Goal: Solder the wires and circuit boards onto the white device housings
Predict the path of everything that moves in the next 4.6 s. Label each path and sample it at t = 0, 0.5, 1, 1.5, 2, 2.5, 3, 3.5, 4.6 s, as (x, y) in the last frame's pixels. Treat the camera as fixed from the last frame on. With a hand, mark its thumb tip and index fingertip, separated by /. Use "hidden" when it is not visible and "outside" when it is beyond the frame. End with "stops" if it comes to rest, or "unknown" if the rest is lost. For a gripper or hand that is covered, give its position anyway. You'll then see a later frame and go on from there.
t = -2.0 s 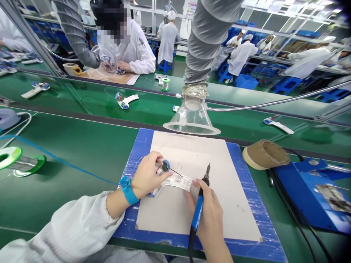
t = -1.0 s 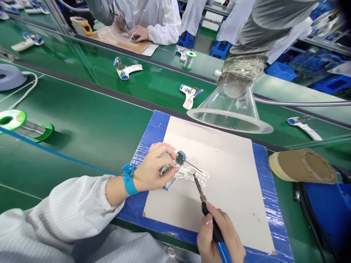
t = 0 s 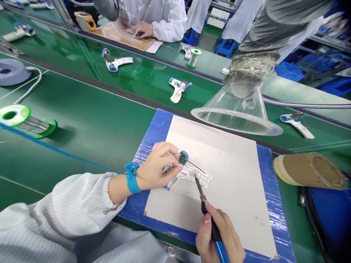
blue soldering iron: (212, 225) (211, 221) (208, 220) (209, 211) (201, 208) (214, 214) (219, 225) (214, 225) (214, 221)
left hand: (181, 165)/(178, 169) (183, 165)/(179, 167) (183, 166)/(179, 168) (193, 163)/(203, 160) (172, 161)/(172, 166) (190, 165)/(193, 168) (189, 166)/(189, 174) stops
right hand: (208, 216)/(208, 206) (206, 210)/(205, 199) (203, 210)/(201, 201) (199, 196)/(209, 181) (196, 196)/(202, 179) (205, 199)/(209, 186) (212, 214)/(213, 202) (206, 213)/(208, 204) (207, 211)/(209, 201)

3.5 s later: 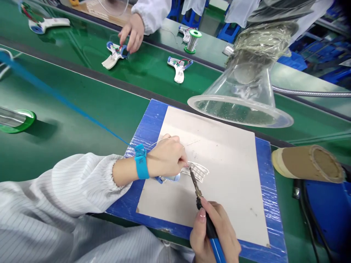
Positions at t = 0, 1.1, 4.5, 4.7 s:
white device housing with circuit board: (184, 172) (184, 171) (103, 26) (103, 26)
white device housing with circuit board: hidden hidden (163, 129) (207, 195)
thin solder wire strand: (154, 145) (154, 143) (127, 106) hidden
left hand: (185, 162)/(185, 169) (185, 163)/(184, 169) (140, 132)/(136, 126) (169, 176)/(167, 154)

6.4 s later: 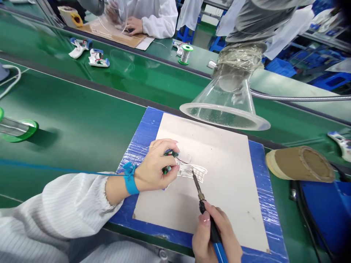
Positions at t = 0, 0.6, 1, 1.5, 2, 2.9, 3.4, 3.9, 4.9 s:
blue soldering iron: (210, 223) (206, 222) (209, 221) (206, 217) (207, 215) (192, 206) (201, 210) (209, 217) (204, 217)
left hand: (176, 163)/(175, 169) (177, 163)/(175, 170) (177, 160)/(176, 166) (179, 160)/(178, 166) (179, 150)/(179, 152) (166, 163)/(164, 170) (183, 167)/(182, 169) (183, 165)/(185, 167) (185, 164)/(184, 166)
right hand: (206, 213)/(205, 205) (201, 211)/(201, 203) (205, 210)/(204, 201) (201, 205)/(201, 197) (200, 204)/(203, 195) (193, 198)/(196, 179) (190, 192)/(199, 180) (198, 204)/(206, 194) (196, 205)/(198, 195)

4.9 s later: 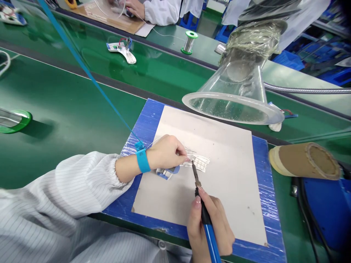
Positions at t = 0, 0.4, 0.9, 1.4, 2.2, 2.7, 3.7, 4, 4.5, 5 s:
blue soldering iron: (204, 212) (207, 212) (206, 205) (205, 204) (212, 204) (218, 200) hidden hidden hidden (226, 205)
white device housing with circuit board: (184, 161) (186, 161) (188, 160) (186, 161) (193, 164) (199, 170) (154, 65) (94, 9) stops
white device housing with circuit board: (276, 121) (276, 121) (276, 121) (276, 121) (276, 121) (276, 121) hidden hidden hidden (164, 109)
thin solder wire strand: (150, 143) hidden hidden hidden hidden hidden hidden hidden hidden (112, 110)
left hand: (186, 159)/(185, 161) (185, 158)/(185, 160) (188, 155)/(186, 159) (187, 155)/(186, 160) (185, 155)/(184, 160) (185, 153)/(183, 158) (146, 82)/(141, 74) (172, 83)/(168, 72) unknown
right hand: (196, 200)/(199, 190) (199, 200)/(202, 190) (196, 195)/(203, 185) (195, 195)/(202, 185) (204, 195)/(208, 185) (212, 192)/(215, 182) unknown

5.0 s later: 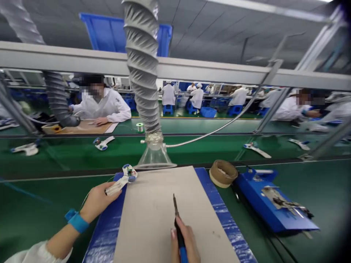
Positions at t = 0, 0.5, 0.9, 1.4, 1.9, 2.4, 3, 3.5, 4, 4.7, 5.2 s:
blue soldering iron: (180, 235) (172, 250) (170, 247) (172, 235) (170, 236) (180, 245) (167, 262) (166, 262) (172, 260) (173, 256) (163, 254)
white device housing with circuit board: (122, 181) (138, 234) (134, 244) (138, 222) (139, 217) (130, 216) (131, 219) (131, 220) (131, 220) (128, 219) (138, 226)
thin solder wire strand: (86, 197) hidden hidden hidden (149, 238) (134, 215) (137, 218) (137, 219) (138, 216) (135, 208) (120, 203)
left hand: (120, 189)/(118, 184) (128, 250)/(130, 222) (145, 228)/(146, 216) (143, 212)/(136, 190) (142, 235)/(144, 244) (128, 216)/(131, 217) (130, 218)/(131, 221) (130, 217)/(131, 222) (132, 215)/(133, 218) (130, 213)/(132, 211) (146, 214)/(145, 217)
right hand: (173, 231)/(174, 219) (161, 238)/(166, 220) (159, 243)/(160, 224) (160, 226)/(165, 209) (158, 236)/(165, 221) (173, 243)/(176, 226) (167, 256)/(161, 244) (166, 256)/(160, 242) (168, 253)/(166, 241) (169, 250)/(169, 234) (158, 238)/(156, 219)

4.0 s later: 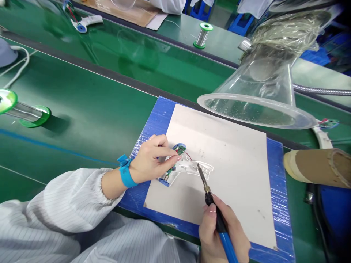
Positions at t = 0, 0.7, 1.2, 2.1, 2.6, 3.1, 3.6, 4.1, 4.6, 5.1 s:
blue soldering iron: (217, 218) (218, 215) (207, 206) (217, 216) (218, 226) (212, 224) (212, 225) (216, 222) (215, 219) (214, 218)
thin solder wire strand: (186, 159) (186, 151) (160, 132) (156, 141) stops
left hand: (180, 156)/(178, 158) (178, 152)/(180, 151) (189, 157)/(185, 158) (191, 161)/(194, 156) (187, 163)/(189, 169) (187, 164)/(188, 170) (187, 164)/(188, 170) (189, 163)/(187, 169) (191, 162)/(191, 166) (191, 162)/(191, 167)
right hand: (209, 205)/(214, 199) (210, 202)/(221, 196) (200, 186)/(206, 173) (204, 191)/(215, 183) (211, 212)/(215, 203) (205, 209)/(209, 202) (206, 209)/(210, 202) (209, 208)/(215, 199) (208, 204)/(215, 196) (207, 203)/(213, 195)

